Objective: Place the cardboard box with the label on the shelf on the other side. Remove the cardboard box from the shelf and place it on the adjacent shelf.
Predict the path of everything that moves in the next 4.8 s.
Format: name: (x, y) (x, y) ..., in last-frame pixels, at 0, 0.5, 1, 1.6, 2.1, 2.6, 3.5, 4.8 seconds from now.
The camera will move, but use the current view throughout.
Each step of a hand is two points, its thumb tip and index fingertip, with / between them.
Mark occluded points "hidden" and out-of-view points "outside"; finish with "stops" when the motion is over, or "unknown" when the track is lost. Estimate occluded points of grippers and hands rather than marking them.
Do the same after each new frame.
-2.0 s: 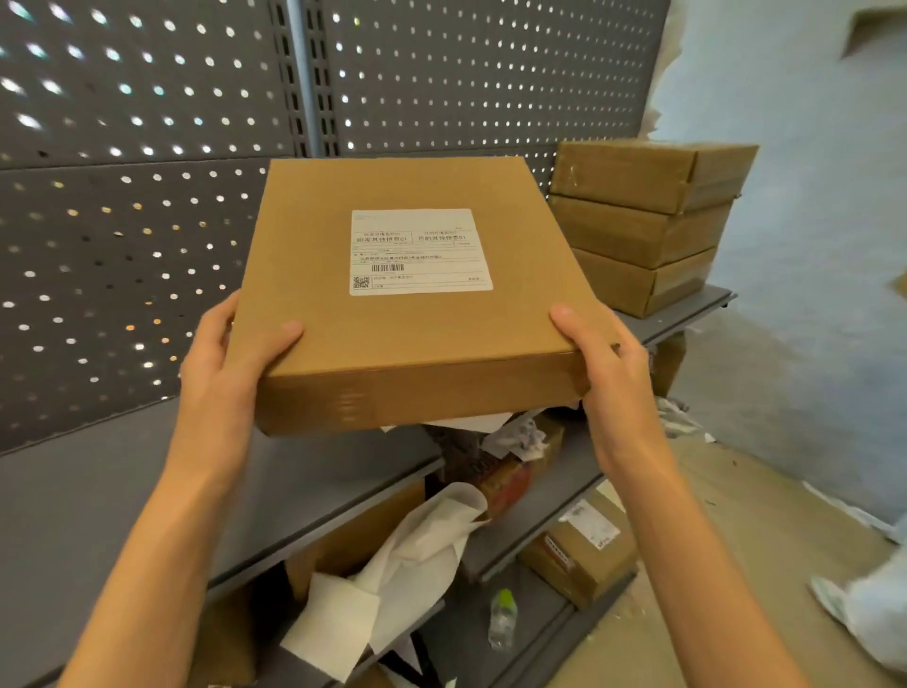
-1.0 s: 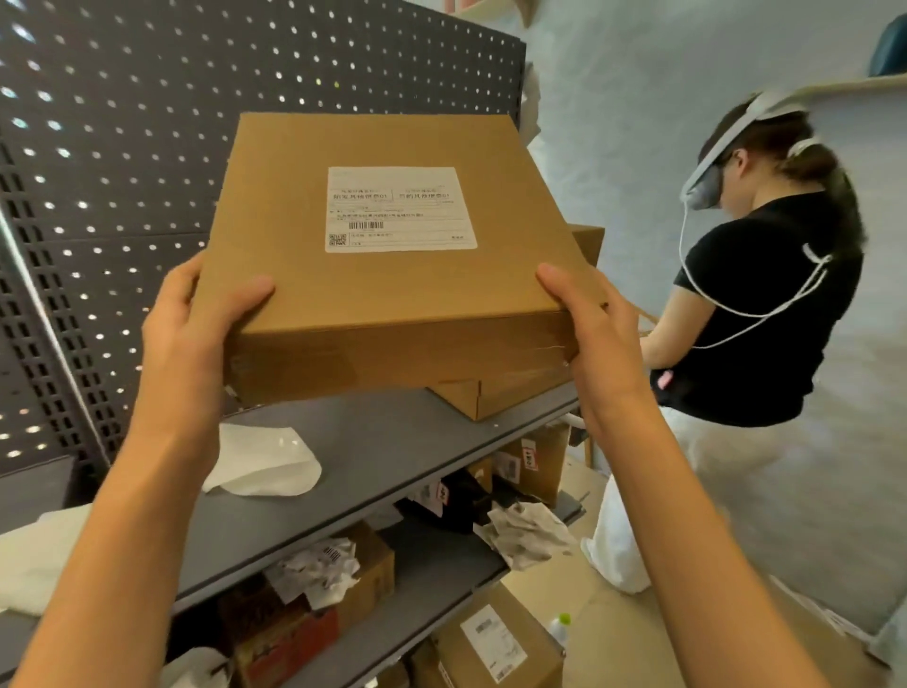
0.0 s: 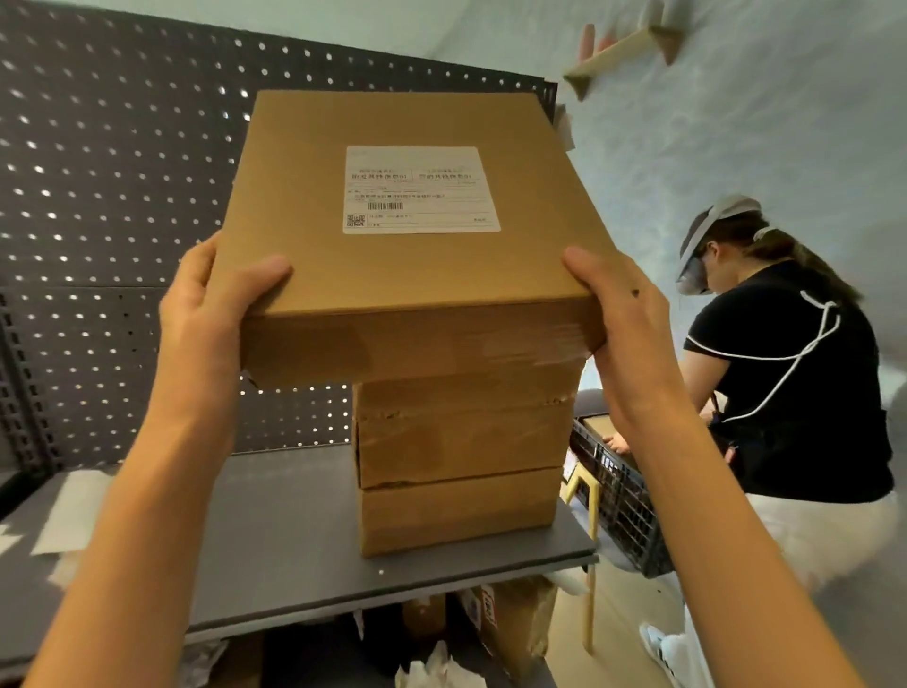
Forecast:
cardboard box with white label: (417, 234) (481, 205) (479, 234) (470, 269) (461, 274) (467, 272) (497, 279) hidden
left hand: (277, 256)/(272, 226) (373, 204)/(358, 200) (407, 198)/(393, 204) (347, 200)/(360, 207) (348, 213)/(323, 224) (390, 205)/(362, 221) (378, 393)/(356, 371) unknown
right hand: (571, 248)/(567, 242) (614, 207)/(598, 208) (577, 219)/(573, 221) (570, 225)/(568, 234) (564, 226)/(567, 241) (568, 220)/(565, 233) (559, 374)/(572, 334) outside

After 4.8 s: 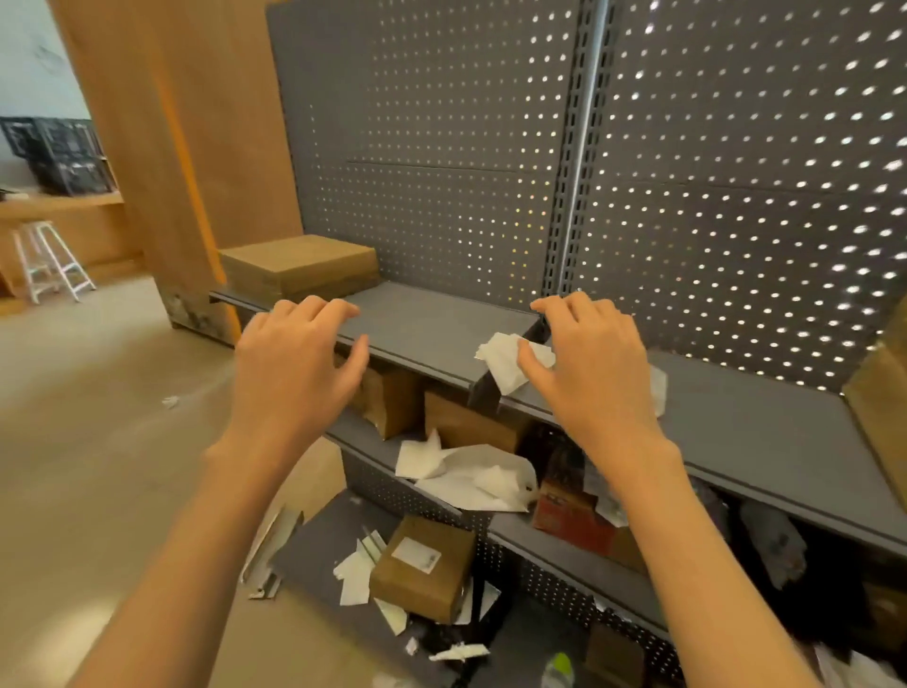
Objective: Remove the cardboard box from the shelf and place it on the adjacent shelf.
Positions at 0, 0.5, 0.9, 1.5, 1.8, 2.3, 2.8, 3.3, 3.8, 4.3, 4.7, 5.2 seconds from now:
brown cardboard box: (299, 268) (299, 268) (299, 268) (299, 268) (299, 268) (299, 268) (290, 274) (314, 251) (379, 264) (398, 294) stops
left hand: (361, 337)/(349, 315) (184, 306)/(176, 300) (163, 260)/(157, 254) (182, 232)/(179, 229) (202, 225)/(200, 221) (234, 242)/(238, 238) (236, 243)/(248, 249) (257, 229)/(270, 229) (319, 243)/(331, 242) (342, 273)/(349, 274) (346, 275)/(355, 276) (349, 274)/(359, 274)
right hand: (527, 341)/(546, 316) (310, 308)/(323, 288) (255, 263)/(267, 255) (248, 242)/(257, 232) (257, 234)/(268, 227) (276, 248)/(311, 240) (279, 258)/(316, 259) (303, 243)/(340, 241) (388, 258)/(428, 254) (426, 292)/(462, 290) stops

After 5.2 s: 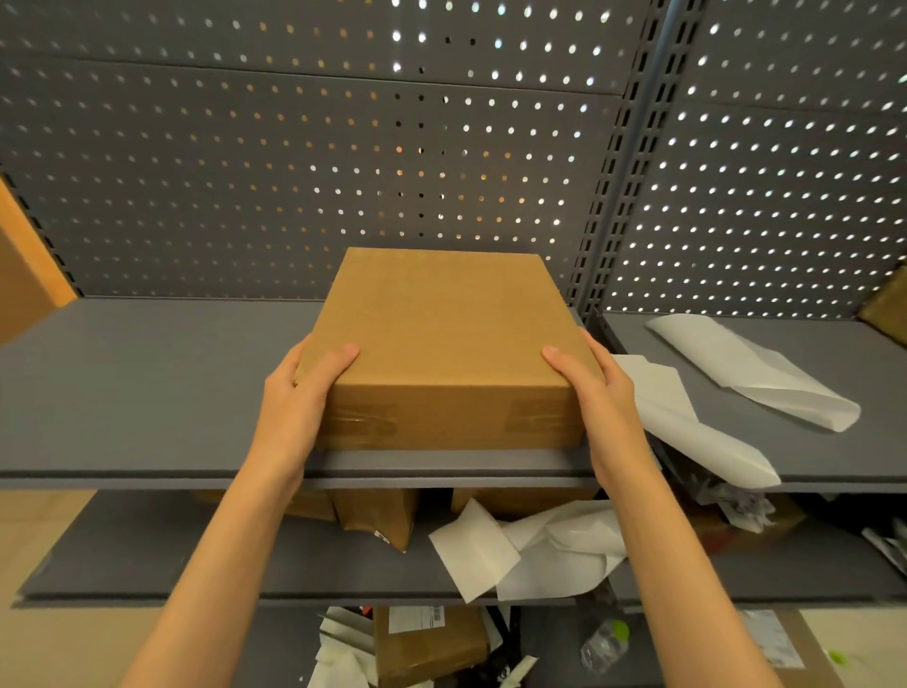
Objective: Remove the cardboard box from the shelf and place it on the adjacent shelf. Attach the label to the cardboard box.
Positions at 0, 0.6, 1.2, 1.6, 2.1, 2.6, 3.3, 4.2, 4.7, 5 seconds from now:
white shipping label: hidden hidden hidden (687, 359) (749, 314) (738, 300) (724, 289) (701, 286) (705, 285) (703, 276)
strip of labels on white backing paper: (687, 423) (687, 423) (640, 401) (677, 386) (716, 360) (708, 352) (698, 349) (678, 347) stops
left hand: (348, 339)/(339, 324) (390, 338)/(371, 309) (573, 375)/(563, 361) (671, 358)/(663, 327) (724, 325)/(724, 306) (719, 283)/(719, 292) (710, 263)/(713, 254) (700, 254)/(701, 256) (682, 248)/(691, 250) (670, 232)/(674, 236)
right hand: (549, 344)/(575, 318) (623, 348)/(630, 322) (661, 433)/(666, 388) (735, 370)/(719, 351) (805, 307)/(779, 308) (798, 275)/(754, 271) (729, 273)/(724, 277) (718, 273)/(723, 291) (764, 253)/(733, 302) (794, 269)/(740, 268)

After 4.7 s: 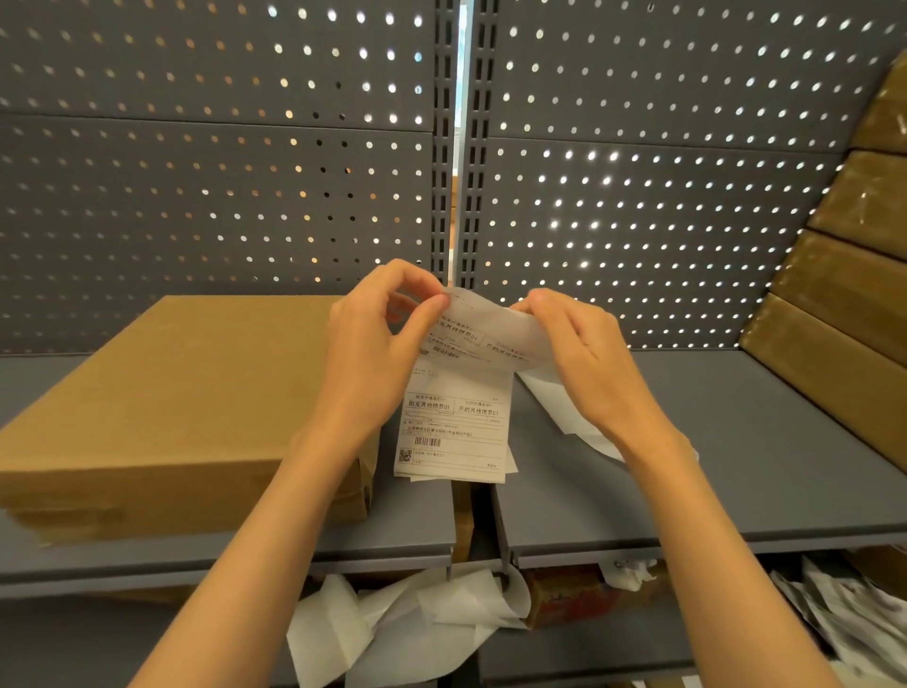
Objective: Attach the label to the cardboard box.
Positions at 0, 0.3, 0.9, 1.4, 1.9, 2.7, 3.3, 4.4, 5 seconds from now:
white shipping label: (475, 332) (477, 321) (476, 323) (473, 305) (462, 283) (426, 232) (373, 216) (366, 279) (265, 306)
strip of labels on white backing paper: (465, 400) (467, 397) (468, 400) (485, 393) (487, 379) (487, 350) (486, 349) (470, 417) (470, 417)
left hand: (444, 292)/(447, 295) (431, 276)/(430, 280) (432, 271)/(432, 277) (417, 255)/(416, 259) (393, 237)/(397, 241) (350, 194)/(349, 195) (307, 175)/(306, 175) (297, 227)/(295, 225) (184, 264)/(178, 247)
right hand: (530, 295)/(517, 348) (574, 310)/(525, 310) (568, 305)/(540, 304) (567, 309)/(540, 311) (567, 323)/(541, 322) (571, 337)/(546, 337) (583, 346)/(556, 343) (438, 293)/(440, 277) (334, 276)/(332, 274)

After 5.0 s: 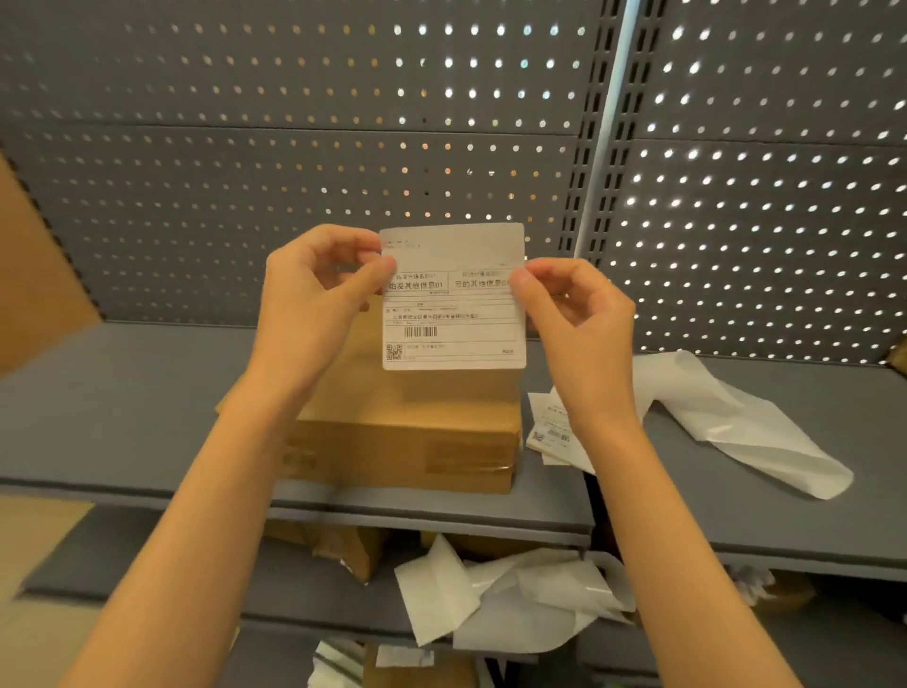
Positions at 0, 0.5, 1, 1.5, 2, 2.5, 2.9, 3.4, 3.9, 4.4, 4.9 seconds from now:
white shipping label: (453, 296) (410, 313) (386, 333) (390, 340) (386, 343) (388, 344) (390, 342) (386, 344) (384, 347) (377, 342) (377, 340)
left hand: (390, 258)/(388, 243) (357, 272)/(323, 244) (347, 304)/(326, 295) (352, 314)/(333, 300) (350, 317)/(333, 303) (352, 322)/(331, 303) (353, 324)/(335, 302) (348, 285)/(354, 298) (372, 326)/(381, 303) (349, 321)/(360, 292) (332, 345)/(348, 315)
right hand: (516, 273)/(516, 271) (462, 288)/(469, 284) (431, 310)/(424, 304) (432, 324)/(422, 318) (431, 325)/(418, 320) (433, 325)/(420, 331) (438, 320)/(443, 329) (419, 290)/(420, 313) (383, 325)/(390, 311) (392, 320)/(408, 301) (391, 347)/(405, 330)

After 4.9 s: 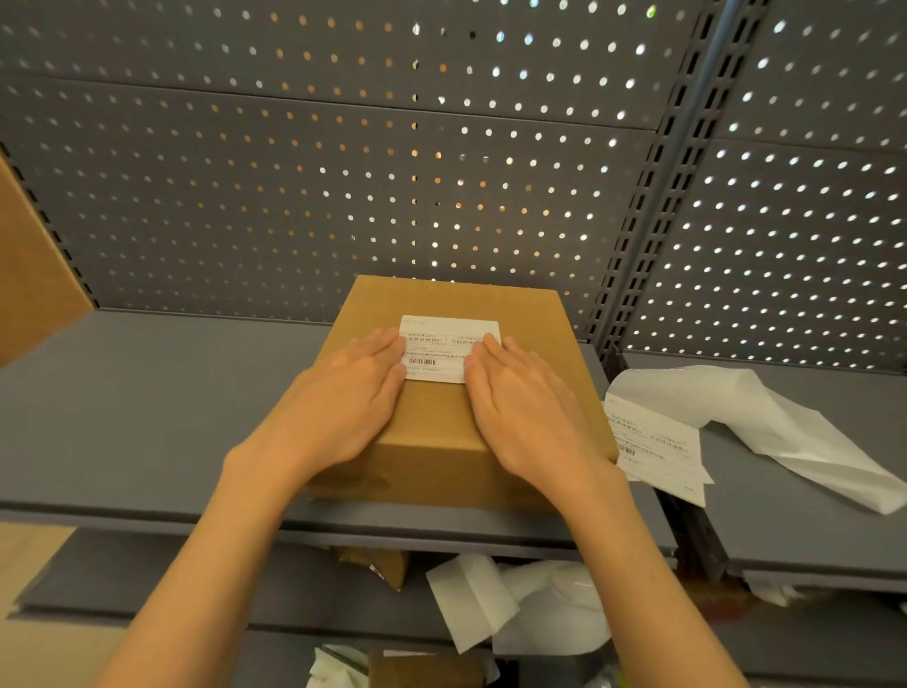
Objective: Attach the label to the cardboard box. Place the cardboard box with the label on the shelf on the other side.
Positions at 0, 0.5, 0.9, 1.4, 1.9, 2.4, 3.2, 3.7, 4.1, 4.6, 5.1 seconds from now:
brown cardboard box: (451, 390) (451, 390) (451, 390) (451, 390) (446, 393) (450, 394) (613, 308) outside hidden hidden hidden
white shipping label: (446, 349) (448, 345) (447, 355) (447, 355) (447, 357) (448, 355) (634, 287) outside hidden hidden hidden
left hand: (406, 356)/(413, 319) (428, 373)/(445, 326) (413, 387)/(420, 345) (384, 383)/(396, 336) (346, 372)/(316, 336) (350, 374)/(352, 367) (479, 330)/(462, 273) outside outside outside outside
right hand: (471, 359)/(473, 337) (427, 373)/(432, 337) (449, 391)/(454, 357) (490, 393)/(492, 358) (547, 381)/(573, 339) (546, 385)/(567, 367) (792, 398)/(856, 344) outside unknown

